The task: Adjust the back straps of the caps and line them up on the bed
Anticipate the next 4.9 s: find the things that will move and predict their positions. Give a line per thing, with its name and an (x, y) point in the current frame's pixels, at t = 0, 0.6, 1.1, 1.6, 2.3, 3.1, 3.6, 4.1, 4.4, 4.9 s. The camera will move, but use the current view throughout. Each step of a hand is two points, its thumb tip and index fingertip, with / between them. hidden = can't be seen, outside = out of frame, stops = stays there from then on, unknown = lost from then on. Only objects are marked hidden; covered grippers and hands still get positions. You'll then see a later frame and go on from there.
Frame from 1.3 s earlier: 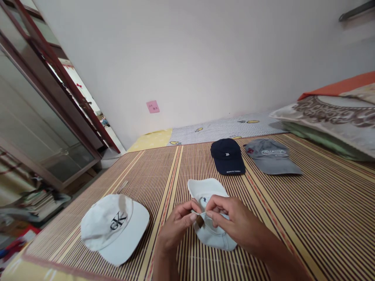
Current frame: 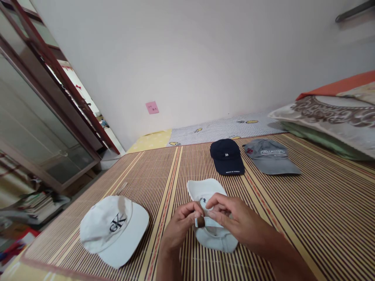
left hand: (200, 212)/(200, 221) (202, 214)/(198, 223) (199, 212)/(196, 222) (206, 213)/(202, 222) (189, 199)/(201, 213) (205, 226)/(200, 212) (209, 219)/(209, 222) (210, 216)/(208, 223) stops
right hand: (207, 214)/(208, 217) (210, 226)/(215, 236) (221, 224)/(219, 228) (216, 224)/(216, 229) (228, 221)/(223, 219) (221, 208)/(226, 217) (220, 217)/(221, 223) (220, 217)/(219, 222) (219, 217)/(221, 223) (217, 217)/(219, 223)

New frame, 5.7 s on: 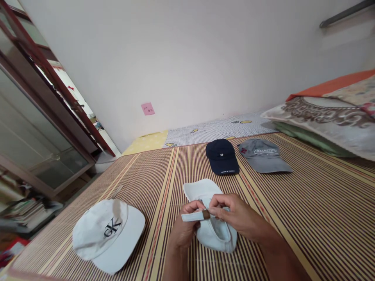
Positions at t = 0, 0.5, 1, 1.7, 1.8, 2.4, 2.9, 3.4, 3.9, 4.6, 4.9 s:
white cap with blue polo logo: (211, 218) (211, 218) (211, 218) (210, 218) (210, 218) (207, 216) (208, 218) (208, 218) (208, 218) (207, 228) (207, 230)
left hand: (205, 209)/(203, 217) (206, 211)/(203, 217) (192, 199)/(202, 212) (207, 219)/(202, 220) (206, 218)/(201, 219) (194, 222)/(190, 224) (192, 220)/(192, 223) (181, 205)/(181, 205) (189, 218)/(194, 206) (185, 214)/(189, 211) (185, 212)/(188, 211)
right hand: (209, 210)/(213, 217) (209, 210)/(215, 218) (208, 215)/(210, 218) (208, 212)/(210, 219) (207, 211)/(210, 219) (215, 210)/(220, 219) (219, 192)/(221, 203) (229, 184)/(229, 183) (232, 194)/(231, 194) (228, 198)/(224, 189) (217, 211)/(212, 206)

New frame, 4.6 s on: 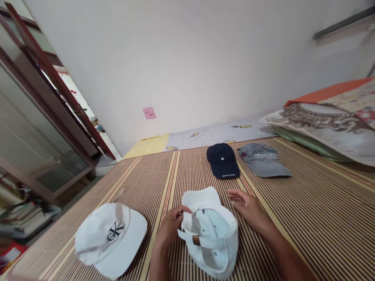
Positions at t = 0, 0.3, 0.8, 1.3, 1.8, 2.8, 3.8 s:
white cap with blue polo logo: (210, 232) (209, 233) (206, 220) (211, 209) (217, 213) (216, 218) (212, 220)
left hand: (187, 218)/(192, 215) (188, 215)/(191, 215) (184, 212)/(184, 213) (194, 204)/(201, 196) (186, 200)/(199, 195) (173, 204)/(206, 193) (171, 200)/(193, 190)
right hand: (230, 202)/(226, 193) (220, 215)/(214, 209) (228, 202)/(221, 205) (238, 207)/(223, 198) (238, 186)/(218, 190) (234, 186)/(216, 191) (238, 185)/(216, 185)

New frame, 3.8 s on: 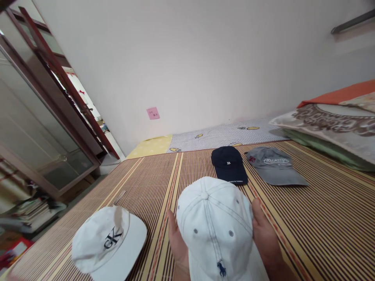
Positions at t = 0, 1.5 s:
white cap with blue polo logo: (217, 234) (242, 230)
left hand: (172, 208)/(196, 199) (199, 204)/(214, 198)

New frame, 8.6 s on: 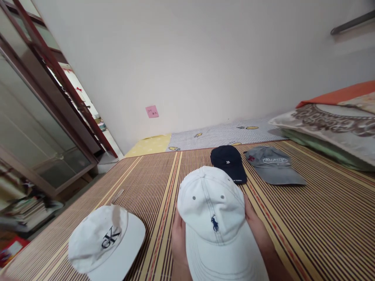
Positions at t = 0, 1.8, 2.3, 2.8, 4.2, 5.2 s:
white cap with blue polo logo: (216, 224) (275, 215) (237, 202) (198, 184) (195, 166) (194, 167)
left hand: (194, 213)/(201, 199) (249, 260)/(258, 237) (222, 234)/(225, 216) (195, 206)/(188, 192) (185, 175)/(187, 175) (193, 186)/(188, 181)

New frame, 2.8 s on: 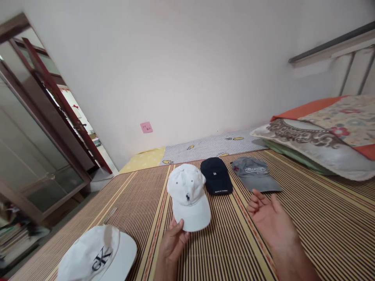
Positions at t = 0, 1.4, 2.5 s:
white cap with blue polo logo: (189, 197) (187, 179) (186, 180)
left hand: (185, 219)/(179, 206) (178, 189)/(180, 189) (185, 199)/(182, 194)
right hand: (268, 193)/(255, 192) (255, 193)/(246, 192) (250, 193)/(241, 193)

